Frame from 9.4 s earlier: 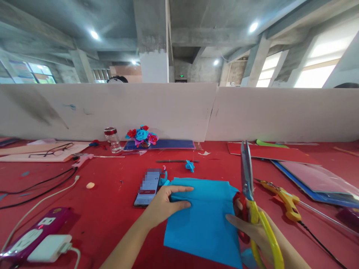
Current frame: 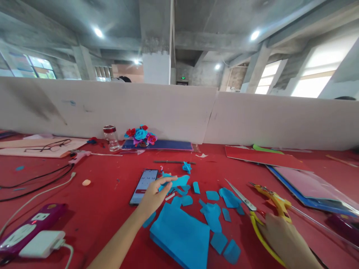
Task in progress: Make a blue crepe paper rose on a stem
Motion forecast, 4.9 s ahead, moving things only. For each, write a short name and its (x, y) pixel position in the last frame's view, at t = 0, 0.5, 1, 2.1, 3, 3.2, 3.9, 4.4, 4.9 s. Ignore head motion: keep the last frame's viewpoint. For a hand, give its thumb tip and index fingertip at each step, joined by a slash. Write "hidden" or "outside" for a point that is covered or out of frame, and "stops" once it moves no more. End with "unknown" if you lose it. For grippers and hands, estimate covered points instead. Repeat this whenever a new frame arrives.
blue crepe paper strip: (179, 182) (181, 185) (185, 177) (210, 213) (198, 182) (198, 185) (203, 184) (206, 193) (202, 202)
blue paper rose on wire stem: (187, 167) (187, 167) (187, 167) (187, 167) (206, 171) (206, 171) (208, 170) (212, 172) (219, 168)
left hand: (172, 183)/(179, 179) (181, 187)/(181, 173) (180, 171)/(170, 164) (179, 170)/(178, 166) (193, 182)/(196, 185) (195, 182)/(197, 187) (201, 185)/(202, 187) (203, 188)/(198, 184) (203, 191)/(204, 192)

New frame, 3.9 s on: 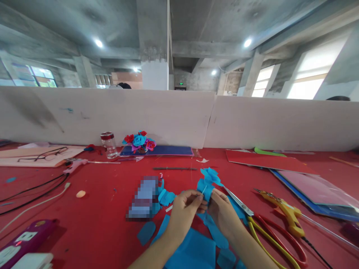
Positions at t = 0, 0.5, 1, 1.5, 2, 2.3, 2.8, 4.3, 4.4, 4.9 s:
blue crepe paper strip: (206, 194) (210, 204) (205, 214) (204, 223) (202, 226) (203, 227) (202, 226) (209, 228) stops
blue paper rose on wire stem: (210, 177) (214, 179) (222, 175) (208, 178) (209, 180) (211, 180) (209, 180) (205, 181) stops
left hand: (204, 195)/(205, 197) (207, 198)/(201, 194) (206, 201)/(207, 201) (203, 196)/(204, 193) (200, 200)/(207, 194) (201, 204)/(208, 193) (199, 199)/(204, 193) stops

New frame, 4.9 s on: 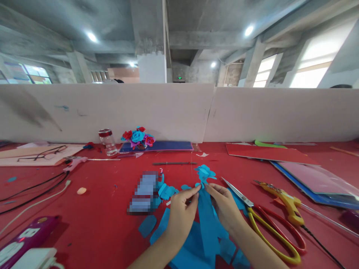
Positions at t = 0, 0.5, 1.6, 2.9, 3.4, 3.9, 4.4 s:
left hand: (199, 193)/(203, 184) (200, 194)/(205, 185) (207, 200)/(204, 198) (196, 204)/(202, 206) (202, 189)/(203, 192) (204, 197)/(201, 197) (199, 194)/(201, 190)
right hand: (205, 184)/(206, 192) (205, 185)/(207, 190) (203, 187)/(202, 190) (202, 186)/(203, 190) (203, 186)/(203, 187) (201, 186)/(200, 190) (201, 187)/(195, 185)

